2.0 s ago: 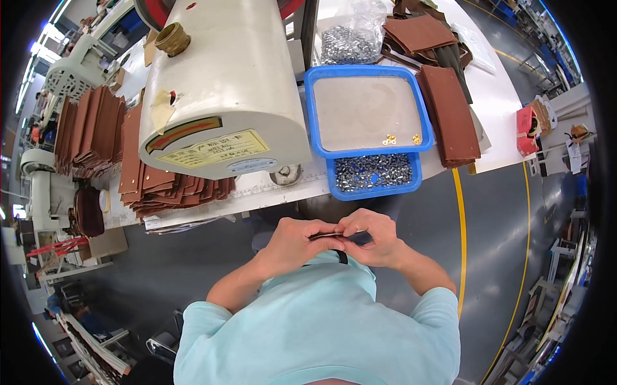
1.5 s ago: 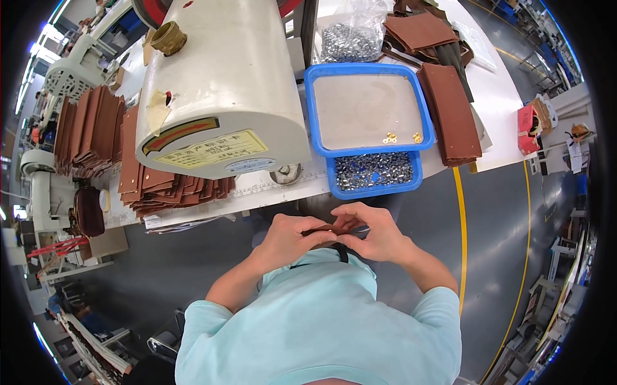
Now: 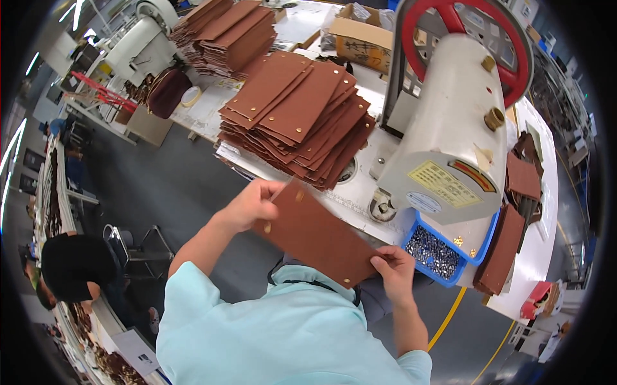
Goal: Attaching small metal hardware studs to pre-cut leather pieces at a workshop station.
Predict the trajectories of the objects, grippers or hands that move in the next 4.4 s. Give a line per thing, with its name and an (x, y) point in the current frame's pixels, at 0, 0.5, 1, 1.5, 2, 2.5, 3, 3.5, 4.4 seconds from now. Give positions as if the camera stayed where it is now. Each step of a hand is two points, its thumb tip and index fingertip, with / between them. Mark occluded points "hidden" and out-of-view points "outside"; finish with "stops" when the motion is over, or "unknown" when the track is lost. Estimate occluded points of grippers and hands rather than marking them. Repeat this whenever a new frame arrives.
brown leather panel: (316, 234) (288, 114) (336, 102) stops
brown leather panel: (499, 250) (499, 250) (499, 250) (498, 246) (508, 250) (405, 258) (390, 263) (390, 270) (391, 277)
left hand: (288, 219)/(297, 211) (290, 112)/(285, 84) (280, 152)/(287, 154) (351, 278)/(352, 273) (387, 289)/(404, 270) (413, 243)/(416, 238) (403, 242)/(408, 237) (404, 252)/(409, 247) (384, 272)/(391, 267)
right hand: (371, 259)/(374, 250) (322, 264)/(323, 249) (454, 282)/(457, 277) (478, 260)/(502, 253) (490, 277)/(497, 271) (436, 272)/(445, 264) (456, 235)/(456, 234) (416, 256)/(420, 252) (422, 254)/(425, 252)

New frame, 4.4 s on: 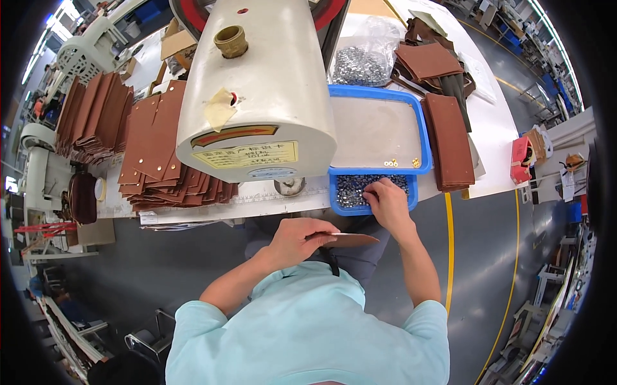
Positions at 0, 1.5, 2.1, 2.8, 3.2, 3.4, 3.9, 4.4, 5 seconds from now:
brown leather panel: (339, 240) (330, 254) (331, 252) (331, 250) (337, 240) (331, 234) (323, 237) (328, 248) (321, 244)
left hand: (331, 239)/(334, 231) (328, 256)/(325, 250) (326, 257)/(327, 252) (330, 262)/(341, 235) (319, 245)/(337, 222) (313, 241)/(331, 219) (316, 226)/(323, 211) (321, 232)/(333, 218) (327, 237)/(332, 223)
right hand: (366, 195)/(368, 191) (334, 249)/(332, 250) (337, 259)/(336, 252) (334, 259)/(332, 253) (386, 173)/(388, 166) (388, 163)/(389, 159) (382, 168)/(383, 161) (339, 222)/(337, 220) (334, 227)/(344, 218)

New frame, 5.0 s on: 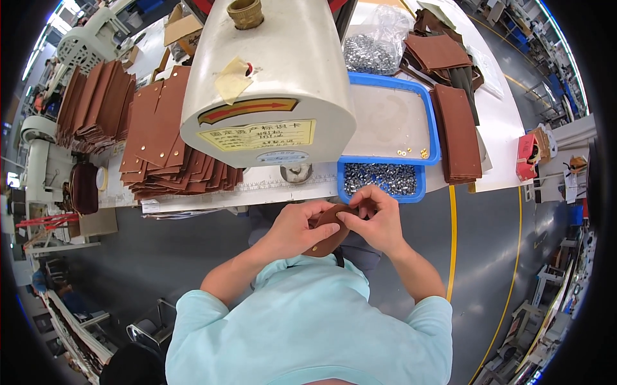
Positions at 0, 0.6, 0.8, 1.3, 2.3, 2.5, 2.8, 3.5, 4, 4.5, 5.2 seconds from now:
brown leather panel: (329, 233) (340, 230) (341, 221) (337, 229) (330, 236) (331, 236) (328, 220) (331, 226) (323, 232) (332, 234) (347, 219)
left hand: (334, 226)/(339, 212) (330, 215)/(332, 207) (333, 234)/(336, 225) (325, 241)/(327, 239) (323, 237)/(328, 234) (324, 235)/(329, 232) (324, 234)/(329, 230) (338, 233)/(339, 217) (326, 235)/(327, 220) (308, 240)/(311, 234) (288, 229)/(288, 227)
right hand: (341, 216)/(351, 206) (366, 181)/(366, 172) (366, 180)/(366, 175) (360, 203)/(358, 202) (339, 231)/(336, 230) (338, 229)/(334, 230) (338, 230)/(335, 225) (337, 232)/(339, 228) (342, 235)/(340, 231) (366, 234)/(360, 220) (398, 200)/(403, 190)

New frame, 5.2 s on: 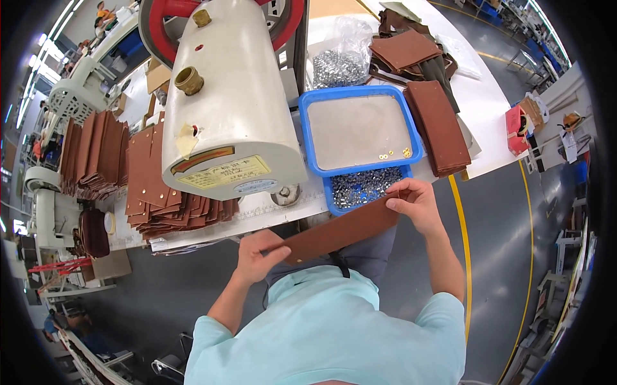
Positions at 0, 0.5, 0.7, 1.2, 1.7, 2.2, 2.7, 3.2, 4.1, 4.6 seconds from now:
brown leather panel: (339, 231) (347, 239) (337, 238) (331, 235) (331, 242) (339, 243) (337, 242) (340, 247) (338, 262) (339, 262)
left hand: (286, 249)/(286, 247) (336, 245)/(336, 233) (329, 235)/(330, 219) (322, 218)/(323, 205) (333, 221)/(335, 207) (333, 233)/(334, 223) (330, 231)/(328, 221) (329, 240)/(324, 233) (329, 258)/(330, 258) (329, 259)/(330, 258)
right hand: (387, 204)/(389, 193) (369, 192)/(367, 182) (399, 152)/(399, 144) (394, 147)/(394, 144) (342, 217)/(343, 212) (344, 220)/(345, 207) (358, 192)/(359, 187) (356, 197)/(355, 188) (342, 251)/(338, 239) (343, 251)/(338, 240)

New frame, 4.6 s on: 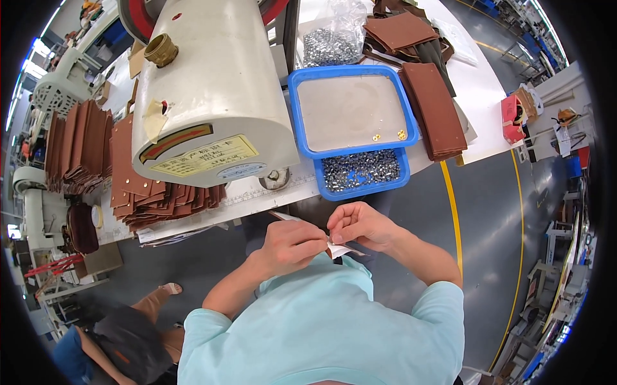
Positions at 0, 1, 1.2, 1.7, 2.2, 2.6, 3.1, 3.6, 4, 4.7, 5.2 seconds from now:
brown leather panel: (333, 248) (331, 245) (331, 245) (330, 246) (335, 248) (327, 242) (329, 246) (334, 264) (342, 274) (340, 283) (340, 246)
left hand: (322, 245)/(324, 245) (320, 244)/(323, 243) (321, 244)/(323, 242) (323, 244)/(325, 241) (327, 250)/(328, 243) (329, 253)/(340, 222) (338, 263)/(342, 230) (342, 278)/(340, 249) (346, 291)/(341, 261) (352, 296)/(347, 266) (336, 247)/(338, 213)
right hand: (337, 237)/(331, 226) (335, 240)/(333, 238) (336, 241)/(333, 239) (339, 244)/(332, 238) (335, 255)/(336, 241) (336, 251)/(336, 241) (335, 252)/(340, 243) (337, 265)/(339, 253) (341, 280)/(345, 262) (353, 279)/(343, 268) (364, 205)/(361, 185)

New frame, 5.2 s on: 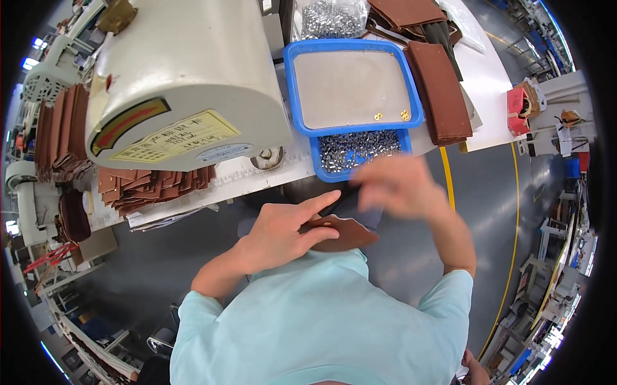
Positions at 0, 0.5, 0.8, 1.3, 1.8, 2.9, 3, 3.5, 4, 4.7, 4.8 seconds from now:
brown leather panel: (337, 234) (316, 206) (318, 203) (317, 212) (322, 212) (329, 215) (330, 215) (330, 215) (331, 215) (329, 228) (328, 227)
small gold stud: (327, 224) (346, 215) (356, 210) (301, 230) hidden hidden hidden hidden hidden hidden hidden
small gold stud: hidden hidden hidden (327, 192) hidden (323, 229) (323, 230) (324, 229) hidden hidden hidden
left hand: (333, 235)/(337, 198) (307, 204)/(312, 177) (305, 199)/(308, 169) (318, 209)/(325, 186) (323, 213)/(326, 203) (313, 236)/(313, 234) (313, 237)/(313, 235) (314, 236)/(314, 235) (313, 234)/(314, 232) (315, 228)/(319, 227) (314, 227)/(319, 227)
right hand: (366, 190)/(363, 168) (388, 115)/(385, 112) (380, 126)/(377, 124) (334, 195)/(333, 190) (332, 206)/(333, 195) (366, 150)/(363, 143) (367, 150)/(362, 141) (370, 154)/(364, 144) (369, 154)/(370, 153) (335, 219)/(327, 218) (335, 218)/(327, 217)

